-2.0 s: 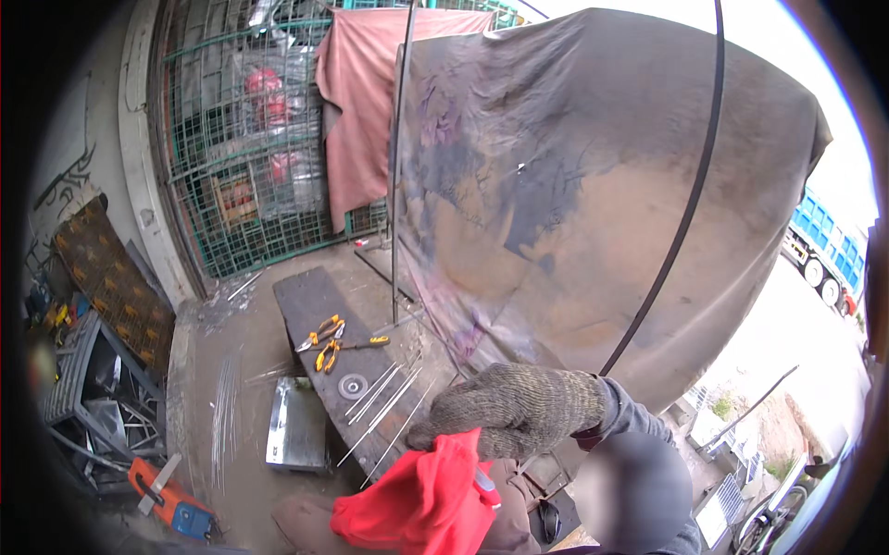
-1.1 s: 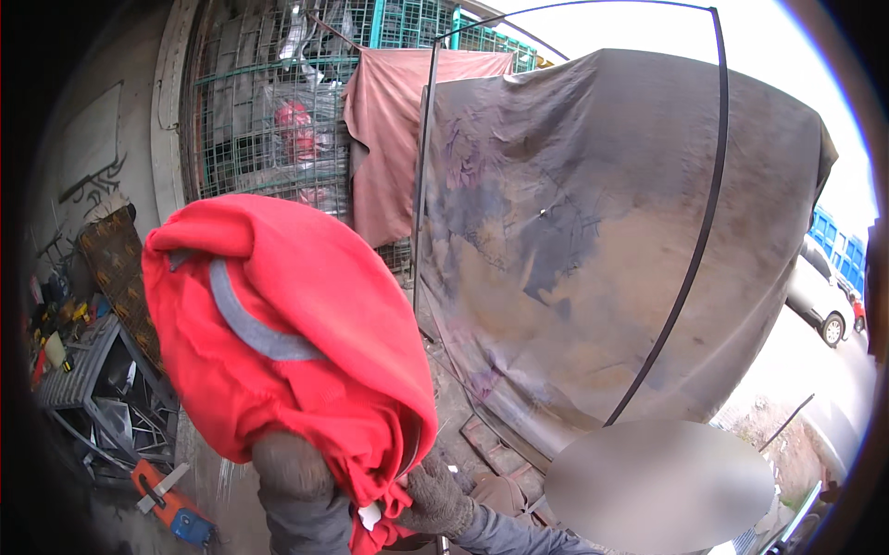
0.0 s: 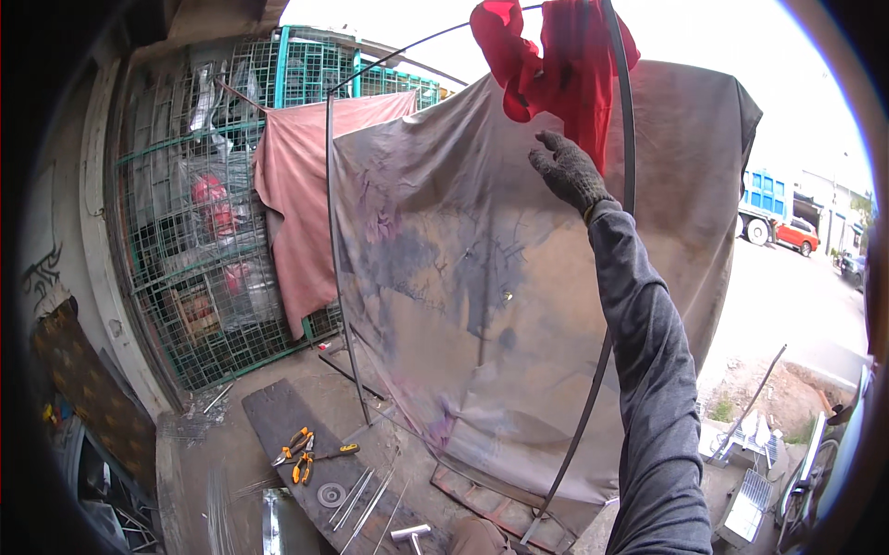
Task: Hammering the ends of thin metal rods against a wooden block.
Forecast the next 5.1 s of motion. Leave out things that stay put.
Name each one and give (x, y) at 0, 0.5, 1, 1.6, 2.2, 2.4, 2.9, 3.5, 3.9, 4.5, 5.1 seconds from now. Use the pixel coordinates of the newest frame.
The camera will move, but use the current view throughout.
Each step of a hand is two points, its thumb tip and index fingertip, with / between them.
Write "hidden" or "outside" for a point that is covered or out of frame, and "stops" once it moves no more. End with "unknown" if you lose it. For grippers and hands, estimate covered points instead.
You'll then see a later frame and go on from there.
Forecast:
red cloth garment: (567, 67) (605, 153) hidden hidden hidden hidden hidden hidden hidden hidden hidden
long thin metal rod: (390, 519) (390, 519) (390, 519) (375, 541) outside (399, 549) (405, 547) (380, 541) (382, 545) (385, 549) (388, 550)
left hand: outside outside outside outside outside outside outside outside/(368, 548) outside/(344, 547) outside outside
right hand: (533, 154)/(543, 133) (527, 440)/(527, 428) (534, 514)/(532, 510) (451, 547)/(453, 538) stops

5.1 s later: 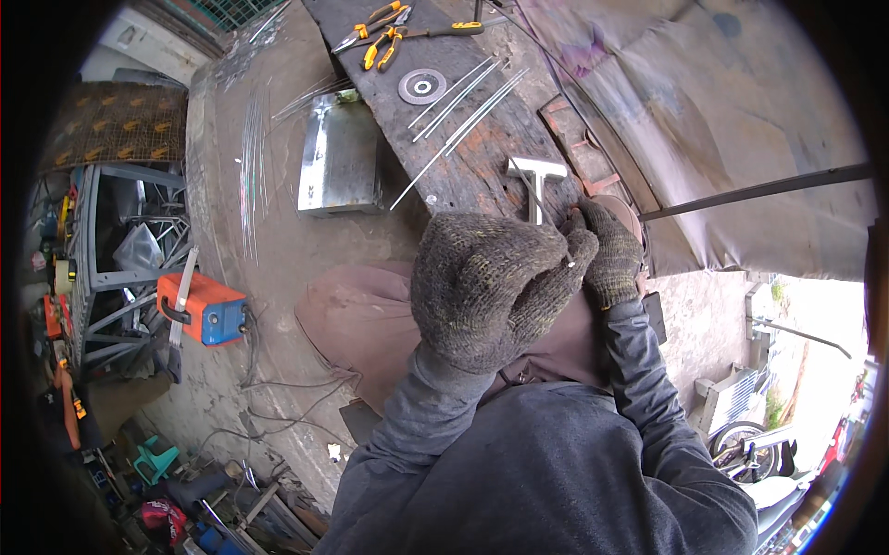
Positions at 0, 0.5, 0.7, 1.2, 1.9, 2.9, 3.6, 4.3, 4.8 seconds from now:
long thin metal rod: (535, 197) (500, 201) (480, 192) (517, 197) (397, 161) (467, 148) (451, 130) (442, 138) (442, 138)
left hand: (574, 264)/(556, 242) (519, 250)/(485, 239) (492, 239)/(458, 230) (531, 273)/(527, 246) (290, 203)/(274, 193) (394, 208)/(380, 204) (379, 190)/(369, 188) (109, 271)/(106, 223) (155, 429)/(134, 375)
right hand: (578, 217)/(582, 206) (578, 216)/(584, 206) (577, 216)/(583, 207) (578, 215)/(581, 203) (578, 215)/(582, 203) (578, 217)/(580, 206) (578, 218)/(580, 209) (669, 153)/(660, 137) unknown

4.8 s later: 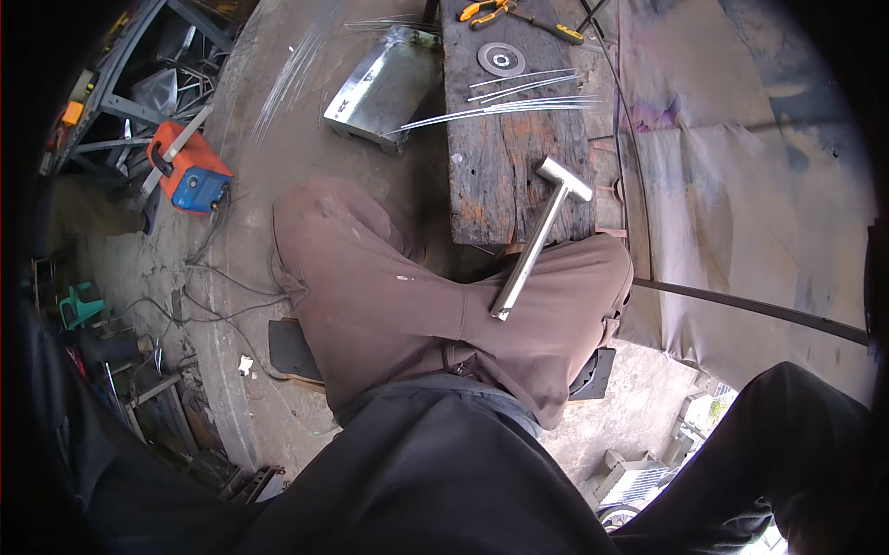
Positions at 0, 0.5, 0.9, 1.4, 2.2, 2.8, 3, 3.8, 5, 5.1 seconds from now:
short thin metal rod: (521, 76) (521, 76) (521, 76) (521, 76) (519, 73) (520, 93) (508, 152) (540, 178) (538, 162) (539, 163)

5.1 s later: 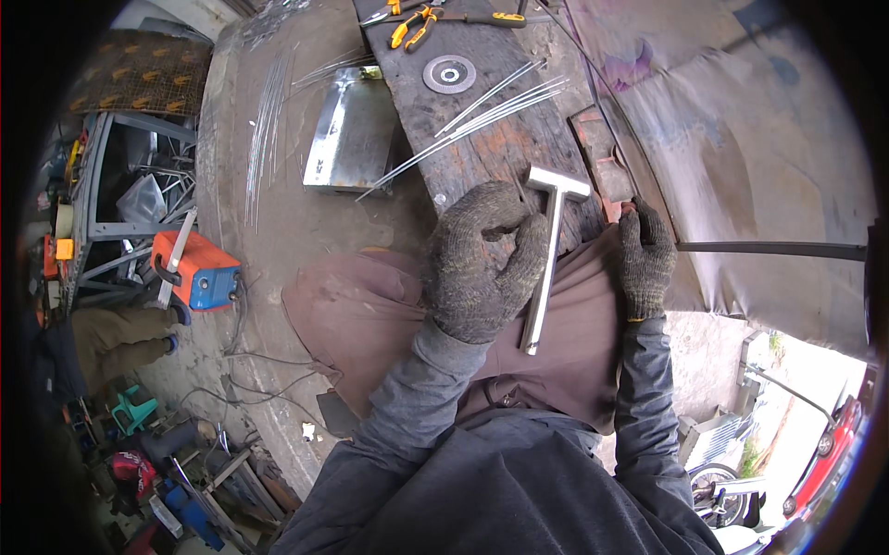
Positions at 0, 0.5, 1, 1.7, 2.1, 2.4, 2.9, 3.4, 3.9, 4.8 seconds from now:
steel T-shaped hammer: (547, 258) (547, 258) (553, 258) (568, 259) (565, 259) (563, 249) (511, 176) (516, 172) (532, 190) (536, 193)
short thin metal rod: (521, 190) (454, 196) (477, 182) stops
left hand: (536, 229)/(516, 198) (433, 219)/(417, 204) (432, 235)/(421, 229) (435, 225)/(431, 222) stops
right hand: (629, 213)/(633, 203) (627, 213)/(630, 205) (545, 231)/(555, 235) (570, 217)/(551, 231) (564, 222)/(550, 231) (556, 215)/(549, 225) (513, 185)/(530, 167) (520, 186)/(532, 168) (528, 198)/(540, 181) (531, 202)/(542, 187)

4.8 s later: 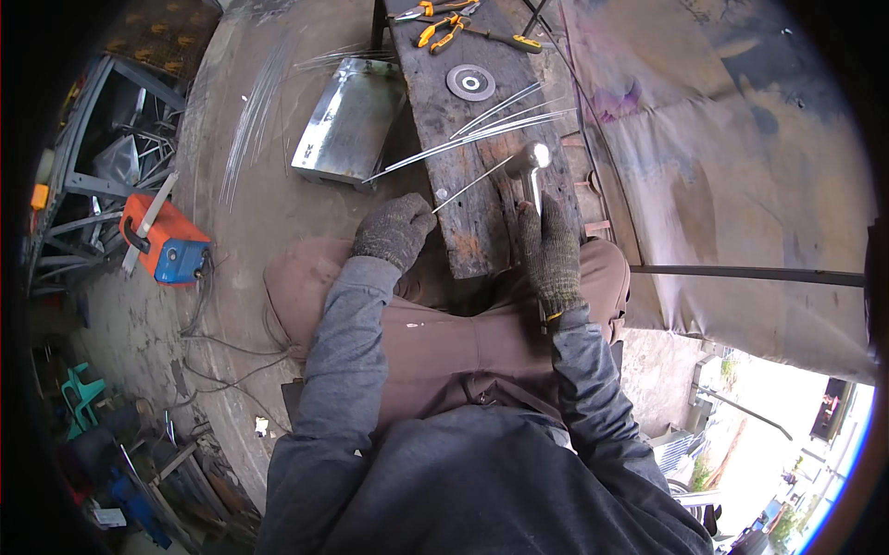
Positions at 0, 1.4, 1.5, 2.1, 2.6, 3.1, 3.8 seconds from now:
steel T-shaped hammer: (536, 198) (510, 201) (517, 196) (551, 205) (554, 226) (558, 238) (558, 243)
short thin metal rod: (475, 182) (474, 180) (476, 180) (476, 170) (496, 210) hidden hidden
left hand: (430, 221)/(422, 215) (430, 219)/(421, 215) (431, 219)/(422, 215) (429, 211)/(419, 207) (492, 244)/(491, 230) (498, 279)/(496, 265) (508, 284)/(508, 271)
right hand: (525, 208)/(533, 197) (503, 210)/(513, 194) (508, 204)/(519, 189) (540, 207)/(548, 204) (555, 209)/(552, 207) (559, 212)/(554, 211) (561, 212)/(551, 219)

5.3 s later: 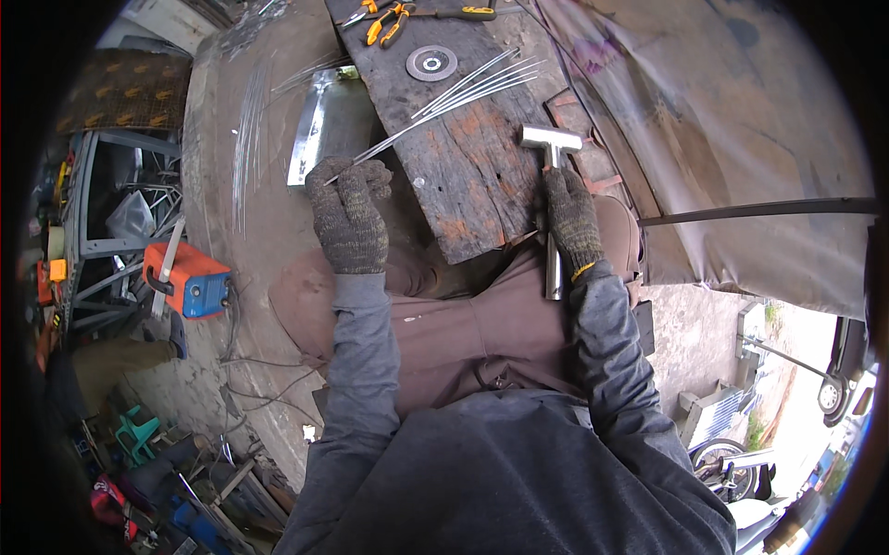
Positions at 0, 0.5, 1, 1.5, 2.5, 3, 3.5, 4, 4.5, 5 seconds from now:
steel T-shaped hammer: (553, 208) (555, 208) (553, 209) (551, 208) (554, 208) (556, 207) (556, 207) (558, 206) (562, 203) (509, 158)
long thin metal rod: (435, 118) (438, 107) (425, 87) stops
short thin metal rod: (389, 142) (422, 120) (419, 107) (479, 208) (488, 174) (494, 169) (403, 170) (424, 177) (438, 172) (436, 177)
left hand: (352, 170)/(353, 163) (386, 128)/(383, 123) (383, 114)/(380, 110) (470, 207)/(472, 188) (489, 186)/(458, 147) (493, 181)/(479, 155) (398, 190)/(381, 175) (384, 224)/(379, 210) (402, 221)/(393, 213) (402, 223)/(396, 216)
right hand: (550, 169)/(541, 180) (552, 173)/(546, 178) (550, 175)/(543, 178) (549, 173)/(542, 184) (550, 172)/(543, 183) (551, 170)/(544, 187) (550, 170)/(543, 187) (551, 175)/(546, 184) (556, 177)/(555, 178) (503, 176)/(517, 137)

